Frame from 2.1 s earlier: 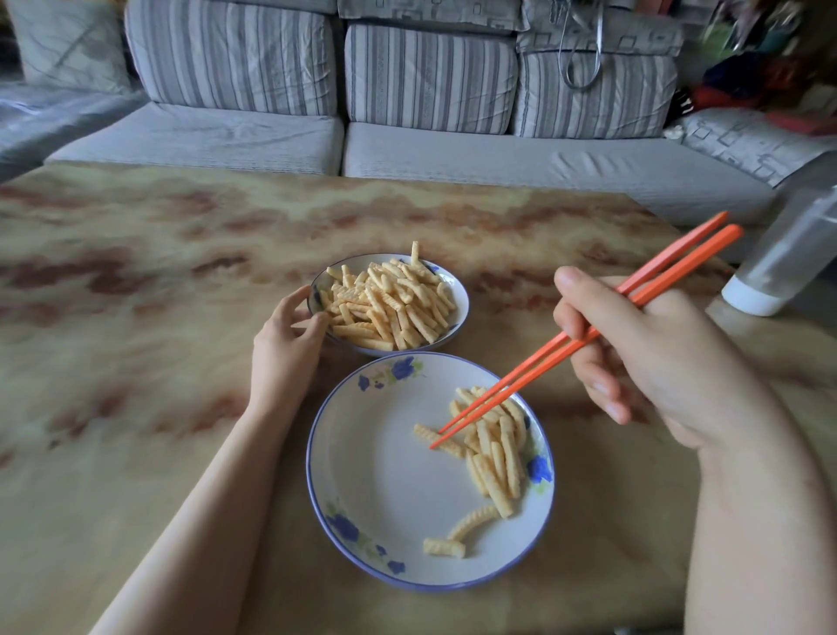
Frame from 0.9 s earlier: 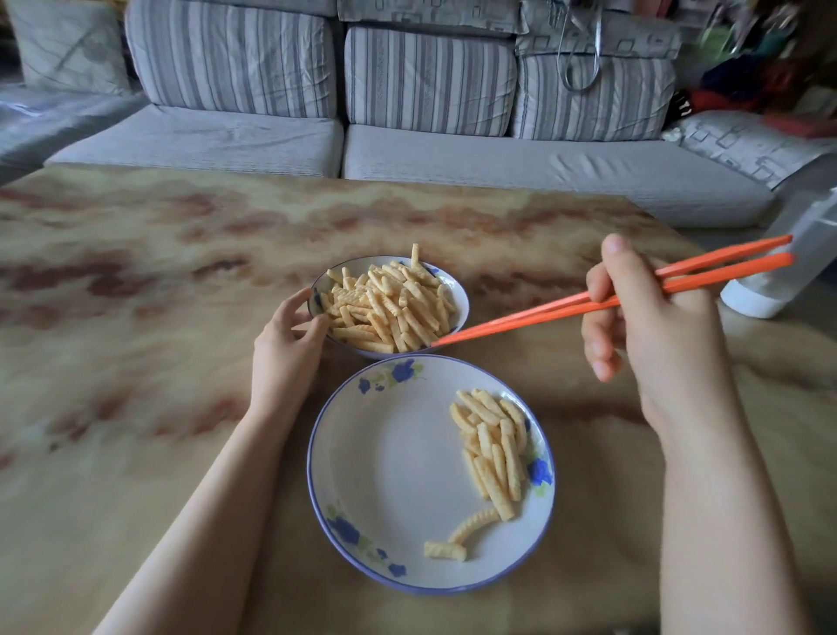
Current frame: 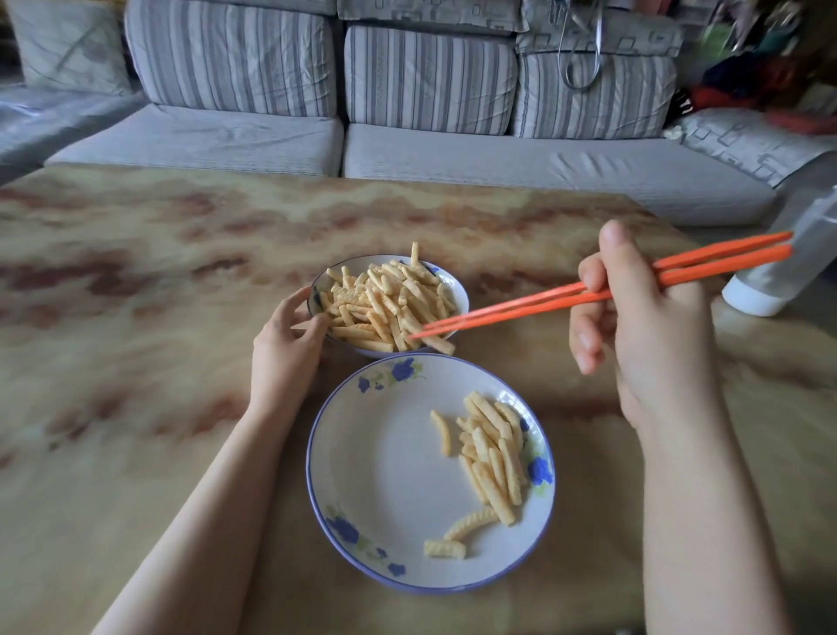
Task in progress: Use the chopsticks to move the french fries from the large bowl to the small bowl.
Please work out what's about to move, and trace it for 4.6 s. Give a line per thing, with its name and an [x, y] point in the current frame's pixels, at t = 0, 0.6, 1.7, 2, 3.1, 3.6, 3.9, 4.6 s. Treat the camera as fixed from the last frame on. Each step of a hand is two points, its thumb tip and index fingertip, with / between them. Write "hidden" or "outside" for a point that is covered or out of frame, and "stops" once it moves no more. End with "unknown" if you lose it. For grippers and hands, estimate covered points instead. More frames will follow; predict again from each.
orange chopsticks: [602, 288] [511, 276] [596, 325] [597, 328] [521, 287] [659, 302] [656, 324] [603, 284]
french fry: [433, 340] [400, 274] hidden hidden hidden hidden hidden hidden
french fry: [443, 432] [443, 432] [443, 432] [447, 419] [388, 297] hidden hidden hidden
french fry: hidden hidden hidden hidden [479, 415] [479, 415] [480, 418] [439, 303]
right hand: [614, 226]/[600, 291] [525, 237]/[500, 282] [577, 266]/[589, 334] [574, 270]/[586, 337] [529, 241]/[508, 292] [650, 235]/[644, 305] [637, 259]/[639, 325] [626, 226]/[606, 281]

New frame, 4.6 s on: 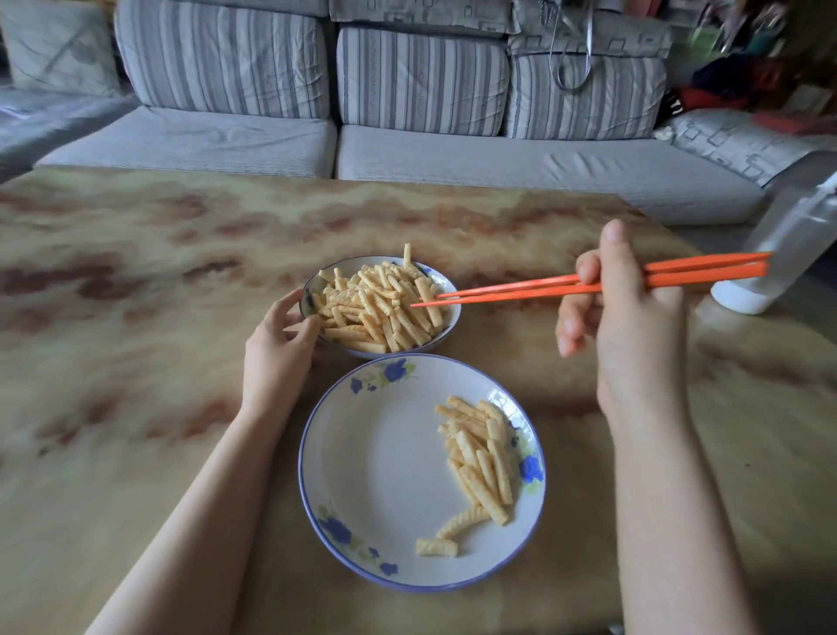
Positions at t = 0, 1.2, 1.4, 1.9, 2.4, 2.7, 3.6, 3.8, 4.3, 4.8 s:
orange chopsticks: [590, 283] [574, 286] [603, 306] [601, 319] [591, 284] [546, 292] [581, 335] [573, 329] [566, 281] [564, 286]
french fry: [466, 408] [466, 408] [466, 408] [460, 411] [426, 304] [422, 311] hidden hidden hidden hidden
french fry: [452, 414] [452, 414] [452, 414] [452, 414] [452, 414] [452, 414] [445, 421] [440, 413] [422, 294] [420, 306]
right hand: [612, 226]/[593, 280] [585, 233]/[572, 288] [593, 245]/[592, 310] [586, 259]/[590, 324] [608, 229]/[588, 284] [558, 244]/[534, 298] [581, 271]/[584, 330] [576, 260]/[577, 322] [587, 232]/[562, 281] [580, 235]/[555, 288]

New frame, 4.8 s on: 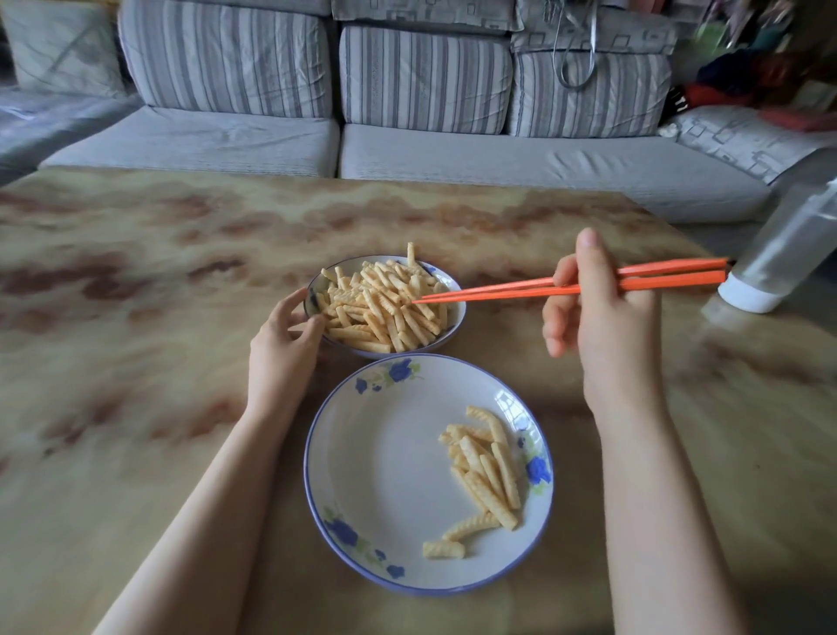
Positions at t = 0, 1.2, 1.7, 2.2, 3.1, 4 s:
orange chopsticks: [572, 285] [615, 304] [576, 276] [572, 284] [596, 298] [603, 301]
french fry: [489, 419] [457, 387] [416, 299] [416, 316] hidden hidden
french fry: hidden [443, 415] [443, 415] [443, 415] [428, 347] hidden
right hand: [587, 234]/[563, 287] [621, 236]/[611, 303] [608, 223]/[583, 275] [615, 233]/[572, 278] [621, 242]/[595, 294] [626, 248]/[604, 292]

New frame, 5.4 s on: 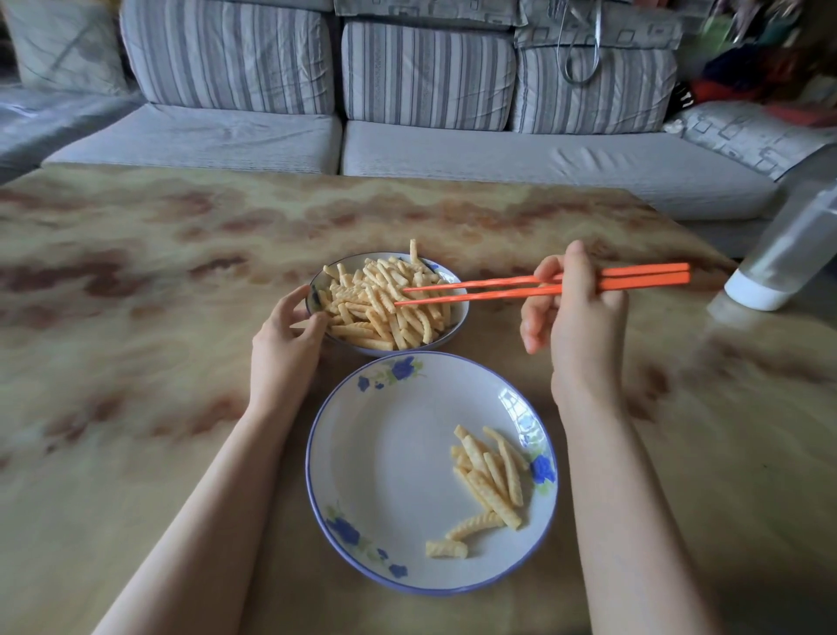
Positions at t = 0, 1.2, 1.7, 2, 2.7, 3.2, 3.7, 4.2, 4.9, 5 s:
orange chopsticks: [544, 285] [580, 315] [584, 270] [535, 265] [591, 332] [621, 352] [596, 296] [544, 287] [646, 313] [652, 319]
french fry: hidden [438, 397] [410, 280] [405, 267] hidden hidden hidden hidden hidden hidden
french fry: hidden [468, 491] [468, 491] [468, 491] [468, 491] [472, 490] [415, 360] [406, 316] hidden hidden
right hand: [574, 247]/[541, 283] [599, 255]/[587, 306] [625, 233]/[589, 269] [566, 231]/[529, 265] [599, 259]/[603, 321] [613, 279]/[627, 345] [621, 237]/[615, 287] [570, 244]/[542, 285] [647, 247]/[640, 311] [652, 253]/[645, 316]

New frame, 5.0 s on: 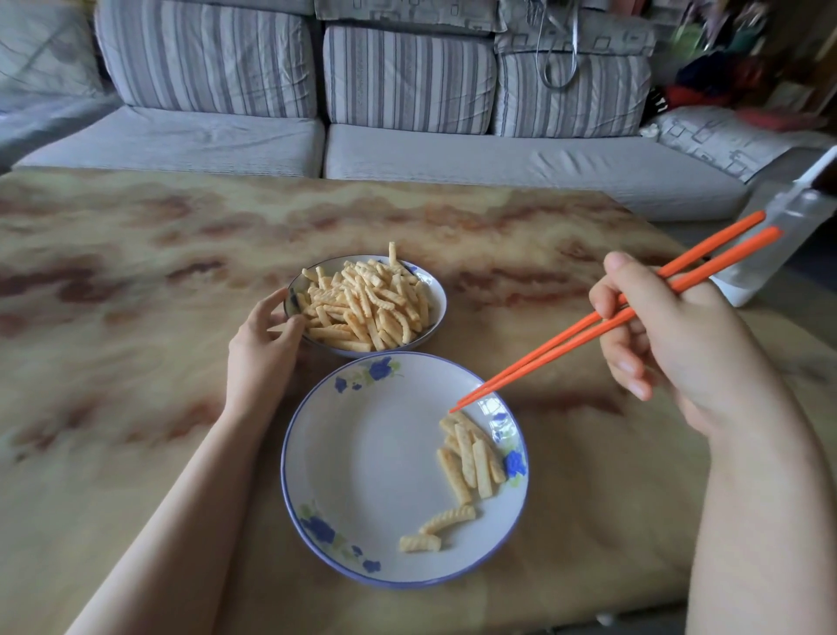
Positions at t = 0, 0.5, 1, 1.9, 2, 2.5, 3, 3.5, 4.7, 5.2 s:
orange chopsticks: [612, 316] [611, 309] [561, 281] [597, 316] [617, 315] [590, 332] [567, 297] [530, 274] [593, 328] [602, 299]
french fry: [468, 426] [442, 395] [419, 299] hidden hidden hidden hidden hidden hidden hidden
french fry: hidden hidden [446, 440] [446, 440] [446, 440] [449, 434] [400, 361] [385, 287] hidden hidden
french fry: hidden hidden hidden hidden hidden hidden [452, 417] [452, 417] [454, 418] [437, 352]
right hand: [612, 253]/[606, 314] [623, 243]/[613, 299] [586, 239]/[556, 278] [598, 250]/[599, 312] [618, 246]/[619, 311] [593, 263]/[599, 325] [595, 240]/[577, 289] [564, 237]/[533, 272] [592, 267]/[592, 324] [626, 242]/[613, 293]

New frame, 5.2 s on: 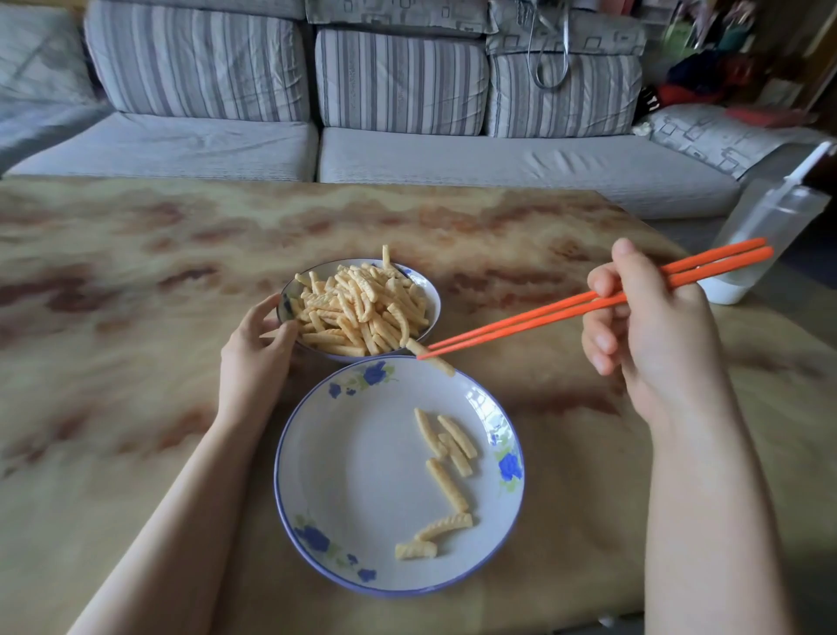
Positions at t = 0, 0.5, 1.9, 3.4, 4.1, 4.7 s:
orange chopsticks: [595, 300] [512, 286] [546, 336] [520, 281] [620, 318] [598, 293]
french fry: [430, 356] [385, 305] hidden hidden hidden hidden
french fry: [429, 432] [429, 432] [427, 439] [378, 323] hidden hidden
french fry: [458, 436] [458, 436] [458, 436] [458, 436] [458, 436] [426, 355]
right hand: [617, 242]/[606, 293] [540, 246]/[511, 284] [538, 271]/[548, 331] [538, 230]/[517, 281] [604, 253]/[612, 320] [610, 229]/[600, 292]

